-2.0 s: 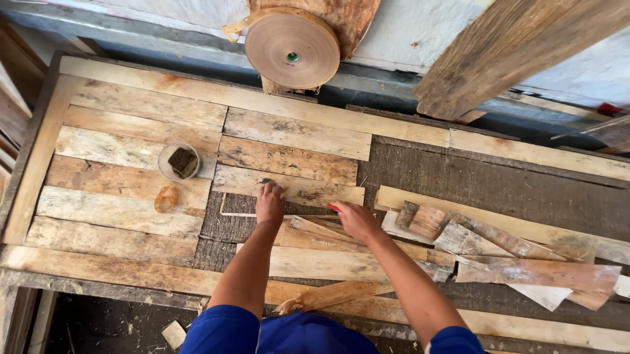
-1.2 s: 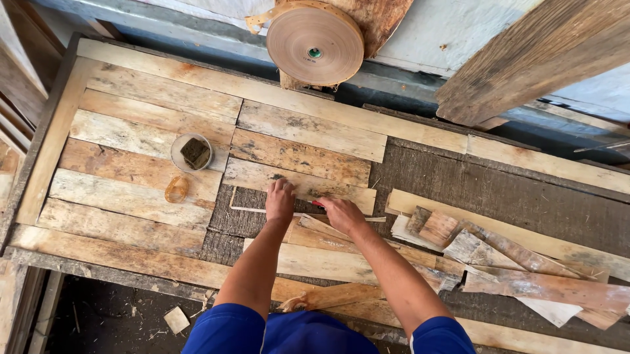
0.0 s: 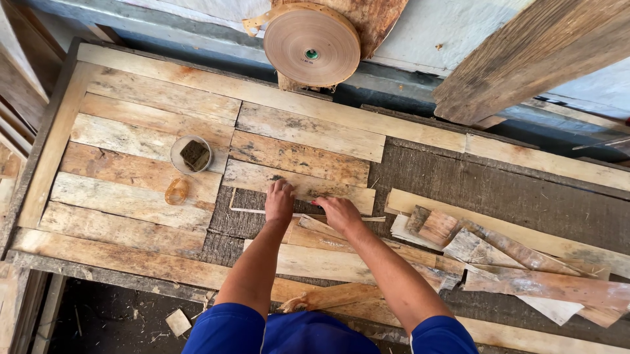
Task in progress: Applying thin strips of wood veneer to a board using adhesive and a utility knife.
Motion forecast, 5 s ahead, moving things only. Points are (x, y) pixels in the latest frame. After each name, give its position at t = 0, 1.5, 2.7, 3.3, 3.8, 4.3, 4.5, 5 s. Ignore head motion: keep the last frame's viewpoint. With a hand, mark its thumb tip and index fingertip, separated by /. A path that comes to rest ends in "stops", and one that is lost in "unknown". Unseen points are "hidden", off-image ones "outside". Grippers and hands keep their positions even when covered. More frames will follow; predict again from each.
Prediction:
red utility knife: (315, 203) (334, 216) (388, 138) (417, 96) (414, 95) (412, 105) (406, 123) (366, 221)
thin L-shaped veneer sliver: (305, 215) (308, 215) (375, 134) (383, 81) (389, 76) hidden hidden hidden
left hand: (293, 196)/(293, 189) (294, 194)/(293, 191) (342, 143)/(342, 134) (366, 118)/(362, 101) (370, 108)/(363, 84) (359, 106)/(358, 91) (353, 128)/(353, 115) (324, 218)/(323, 212)
right hand: (333, 205)/(318, 201) (341, 223)/(342, 213) (389, 147)/(394, 143) (419, 99)/(423, 93) (417, 103)/(421, 85) (414, 112)/(418, 98) (408, 130)/(410, 121) (361, 224)/(365, 224)

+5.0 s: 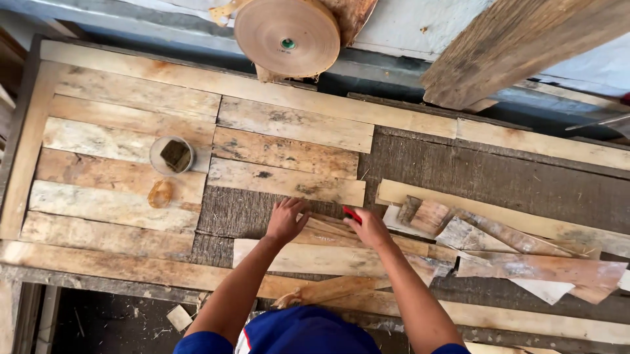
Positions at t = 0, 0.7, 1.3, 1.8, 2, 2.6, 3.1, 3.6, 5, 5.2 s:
red utility knife: (351, 214) (346, 233) (348, 229) (348, 226) (350, 226) (385, 211) (454, 196) (477, 196) (341, 254) (341, 252)
bunch of long veneer strips: (349, 236) (364, 241) (360, 239) (351, 236) (351, 235) (384, 227) (449, 220) (479, 225) (464, 224) (464, 224)
tan rectangular veneer strip: hidden hidden (316, 242) (308, 243) (311, 244) (360, 243) (433, 234) (466, 235) hidden hidden
left hand: (309, 214)/(307, 207) (301, 234)/(299, 212) (297, 242)/(291, 208) (286, 231)/(263, 195) (285, 228)/(268, 194) (317, 212)/(300, 181) (387, 199)/(368, 171) (405, 205)/(389, 178) (292, 269)/(293, 243) (291, 269)/(291, 241)
right hand: (346, 217)/(351, 217) (340, 244)/(348, 234) (343, 251)/(361, 219) (340, 242)/(358, 220) (341, 241)/(358, 221) (376, 229)/(390, 208) (448, 215)/(459, 187) (469, 214)/(487, 186) (335, 272)/(344, 249) (335, 269)/(346, 248)

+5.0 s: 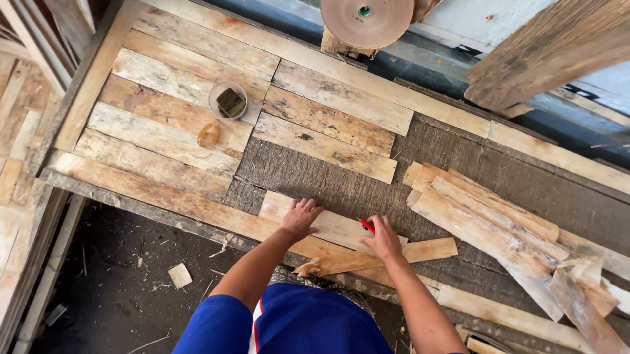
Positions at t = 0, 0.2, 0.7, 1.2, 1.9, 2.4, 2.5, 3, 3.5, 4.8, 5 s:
red utility knife: (366, 225) (365, 224) (369, 210) (358, 183) (356, 167) (361, 169) (365, 168) (372, 169) (370, 172) (336, 191) (336, 191)
pale rectangular veneer strip: (333, 226) (333, 226) (332, 212) (324, 188) (313, 184) (313, 185) (313, 185) (312, 184) (312, 184) (311, 178) (311, 178)
left hand: (317, 232)/(322, 208) (316, 231)/(321, 205) (317, 197)/(318, 195) (305, 198)/(310, 170) (297, 172)/(288, 149) (297, 172)/(288, 148) (297, 172)/(288, 147) (297, 171)/(287, 146) (298, 171)/(288, 146) (299, 186)/(295, 163) (297, 185)/(293, 162)
right hand: (358, 241)/(370, 221) (357, 238)/(371, 221) (365, 216)/(373, 217) (354, 188)/(361, 184) (353, 171)/(359, 164) (355, 174)/(366, 162) (361, 177)/(368, 163) (370, 178)/(377, 164) (369, 180)/(376, 166) (330, 203)/(343, 177) (330, 202)/(343, 177)

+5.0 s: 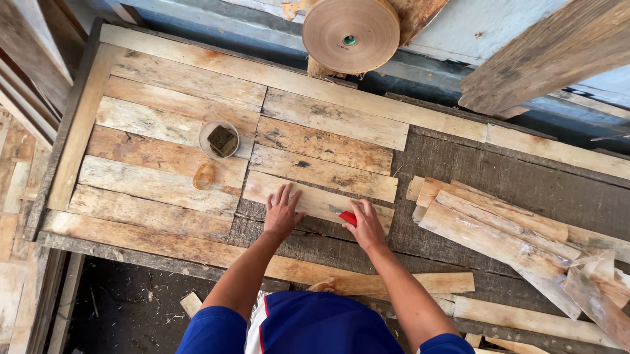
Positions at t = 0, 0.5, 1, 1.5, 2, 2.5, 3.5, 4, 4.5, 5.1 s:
red utility knife: (346, 216) (345, 216) (344, 214) (343, 213) (342, 213) (342, 213) (347, 209) (349, 215) (375, 231) (401, 273)
orange veneer strip with jagged end: (389, 284) (389, 284) (389, 284) (389, 284) (389, 284) (389, 284) (389, 284) (389, 284) (389, 284) (404, 286)
left hand: (306, 213)/(299, 190) (304, 213)/(298, 188) (303, 212)/(296, 187) (302, 211)/(296, 187) (302, 211)/(296, 187) (302, 211)/(296, 187) (301, 212)/(296, 187) (294, 198)/(292, 179) (312, 235)/(311, 225) (352, 263)/(348, 261)
right hand: (342, 227)/(352, 201) (341, 223)/(350, 200) (340, 222)/(349, 199) (340, 221)/(349, 199) (340, 221)/(349, 199) (340, 221)/(349, 199) (346, 218)/(352, 203) (349, 222)/(354, 208) (372, 236)/(378, 228) (397, 295)/(401, 268)

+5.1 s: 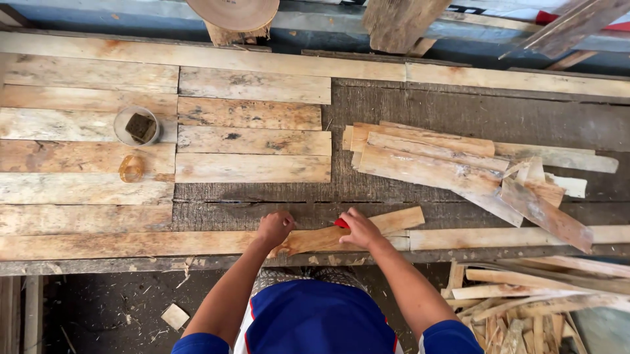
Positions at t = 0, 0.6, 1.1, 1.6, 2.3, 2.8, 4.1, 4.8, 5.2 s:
red utility knife: (342, 223) (350, 197) (340, 163) (323, 151) (331, 114) (370, 152) (390, 176) (313, 198) (275, 205)
orange veneer strip with jagged end: (345, 234) (344, 208) (321, 157) (298, 139) (294, 94) stops
tan rectangular veneer strip: hidden hidden hidden hidden hidden hidden (395, 182) (312, 200) (273, 207)
left hand: (294, 224)/(291, 223) (271, 181)/(258, 175) (308, 194)/(292, 172) (270, 157)/(264, 133) (283, 100)/(280, 76) (347, 146)/(344, 139) (321, 174)/(319, 169) (241, 193)/(232, 185) (244, 219)/(233, 196)
right hand: (340, 244)/(341, 219) (344, 208)/(349, 209) (324, 158)/(329, 162) (313, 140)/(311, 146) (325, 108)/(322, 105) (361, 146)/(358, 146) (374, 191)/(398, 163) (312, 220)/(314, 186) (275, 224)/(276, 191)

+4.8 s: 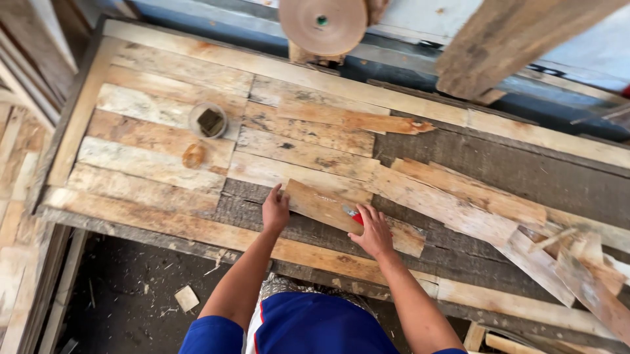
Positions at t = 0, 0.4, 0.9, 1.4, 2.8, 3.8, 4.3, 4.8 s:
red utility knife: (355, 215) (317, 214) (291, 211) (289, 207) (288, 213) (288, 212) (285, 212) (304, 215)
tan rectangular veneer strip: (352, 217) (315, 215) (292, 211) (290, 208) (287, 215) stops
left hand: (287, 196)/(281, 186) (285, 220)/(281, 196) (263, 222)/(261, 196) (260, 216)/(259, 191) (264, 218)/(262, 193) (260, 219)/(259, 195) (260, 220)/(258, 196) (260, 228)/(256, 196)
right hand: (349, 237)/(358, 204) (313, 232)/(321, 200) (288, 229)/(294, 198) (286, 225)/(294, 195) (290, 224)/(292, 203) (291, 221)/(291, 204) (289, 221)/(288, 205) (293, 229)/(306, 205)

